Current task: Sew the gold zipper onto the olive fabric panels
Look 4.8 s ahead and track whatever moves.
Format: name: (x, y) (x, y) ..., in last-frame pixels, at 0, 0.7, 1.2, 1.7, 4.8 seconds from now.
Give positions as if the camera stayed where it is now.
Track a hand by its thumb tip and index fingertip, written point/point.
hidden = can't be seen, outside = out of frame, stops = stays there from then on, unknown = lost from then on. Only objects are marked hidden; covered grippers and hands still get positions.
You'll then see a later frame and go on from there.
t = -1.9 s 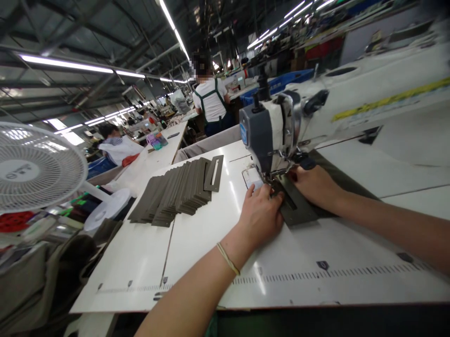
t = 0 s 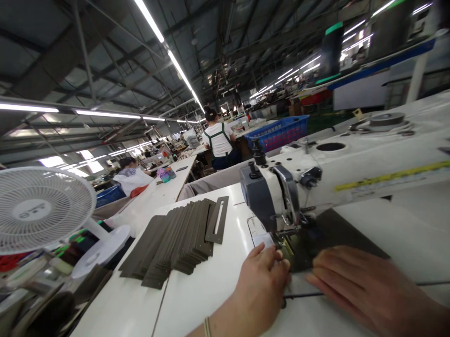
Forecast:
olive fabric panel with gold zipper: (329, 239) (326, 230) (324, 228) (326, 228) (368, 298)
left hand: (287, 272)/(292, 264) (282, 261)/(287, 257) (284, 260)/(285, 259) (283, 257)/(283, 257) (275, 248)/(283, 251)
right hand: (312, 271)/(299, 273) (307, 247)/(286, 249) (306, 246)/(288, 254) (303, 246)/(288, 254) unknown

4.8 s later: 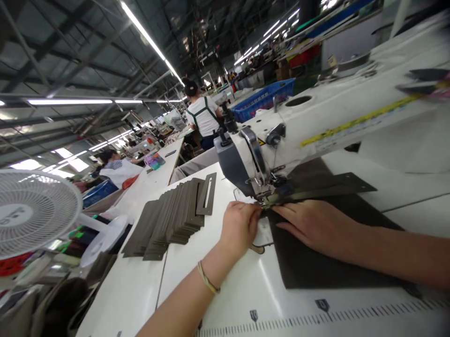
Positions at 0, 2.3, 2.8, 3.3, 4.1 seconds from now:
olive fabric panel with gold zipper: (327, 234) (321, 225) (321, 227) (320, 240) (321, 265)
left hand: (255, 211)/(262, 212) (260, 211)/(262, 215) (259, 210)/(261, 214) (262, 242)/(270, 241) (274, 242)/(284, 240)

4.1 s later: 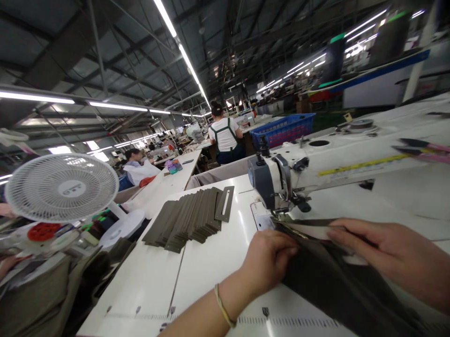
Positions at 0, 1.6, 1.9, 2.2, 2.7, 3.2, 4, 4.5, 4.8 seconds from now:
olive fabric panel with gold zipper: (330, 270) (331, 250) (324, 260) (330, 263) (335, 272) (333, 269) (337, 272) (327, 265) (329, 268)
left hand: (290, 250)/(299, 249) (272, 223)/(278, 226) (280, 254)/(282, 254) (283, 246)/(287, 239) (283, 246)/(287, 244) (274, 239)/(281, 242) (285, 234)/(291, 233) (277, 232)/(284, 233) (284, 243)/(291, 241)
right hand: (327, 235)/(326, 251) (256, 258)/(258, 246) (325, 220)/(310, 213) (334, 209)/(322, 216) (322, 207)/(336, 215) (304, 226)/(295, 226) (301, 232)/(285, 224) (297, 227)/(283, 223) (301, 240)/(284, 227)

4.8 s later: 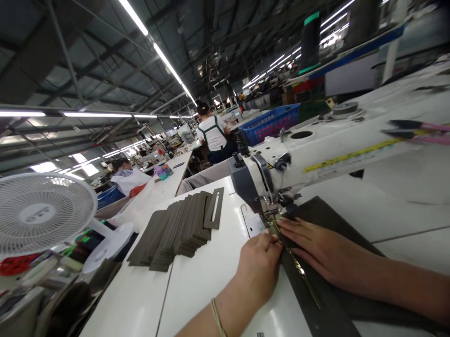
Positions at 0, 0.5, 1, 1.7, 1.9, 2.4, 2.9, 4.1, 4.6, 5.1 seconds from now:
olive fabric panel with gold zipper: (327, 276) (329, 264) (334, 257) (337, 254) (336, 257) (325, 243) (315, 224) (306, 221) (310, 219) (311, 215)
left hand: (277, 251)/(284, 247) (277, 251)/(282, 246) (287, 271)/(294, 263) (288, 272)/(295, 267) (289, 271)/(294, 266) (281, 255)/(286, 251) (272, 241)/(279, 238) (274, 254)/(280, 235) (279, 250)/(284, 249) (271, 241)/(280, 237)
right hand: (295, 244)/(276, 231) (295, 251)/(284, 249) (340, 332)/(305, 301) (335, 305)/(304, 300) (340, 309)/(308, 305) (323, 281)/(299, 284) (307, 250)/(284, 255) (279, 210)/(283, 218) (299, 250)/(277, 245) (293, 232)/(272, 233)

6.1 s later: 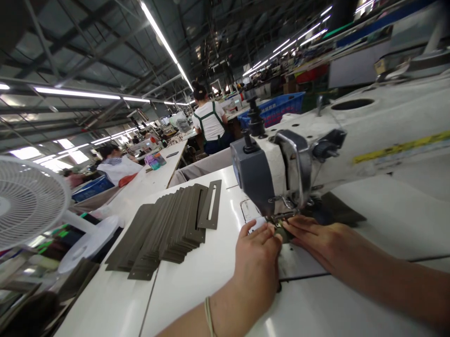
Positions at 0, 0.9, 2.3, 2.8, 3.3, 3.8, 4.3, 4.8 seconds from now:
olive fabric panel with gold zipper: (327, 213) (320, 211) (384, 275) (369, 270) (359, 267) (364, 269) (366, 278) (347, 264)
left hand: (278, 243)/(288, 246) (273, 239)/(282, 244) (280, 264)/(291, 281) unknown

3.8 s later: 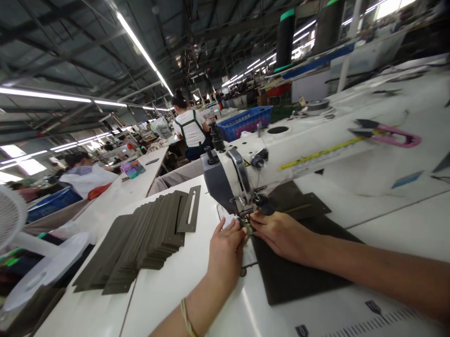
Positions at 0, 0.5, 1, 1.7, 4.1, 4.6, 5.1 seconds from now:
olive fabric panel with gold zipper: (302, 248) (303, 255) (292, 247) (296, 247) hidden hidden hidden
olive fabric panel: hidden hidden hidden hidden hidden outside (350, 303)

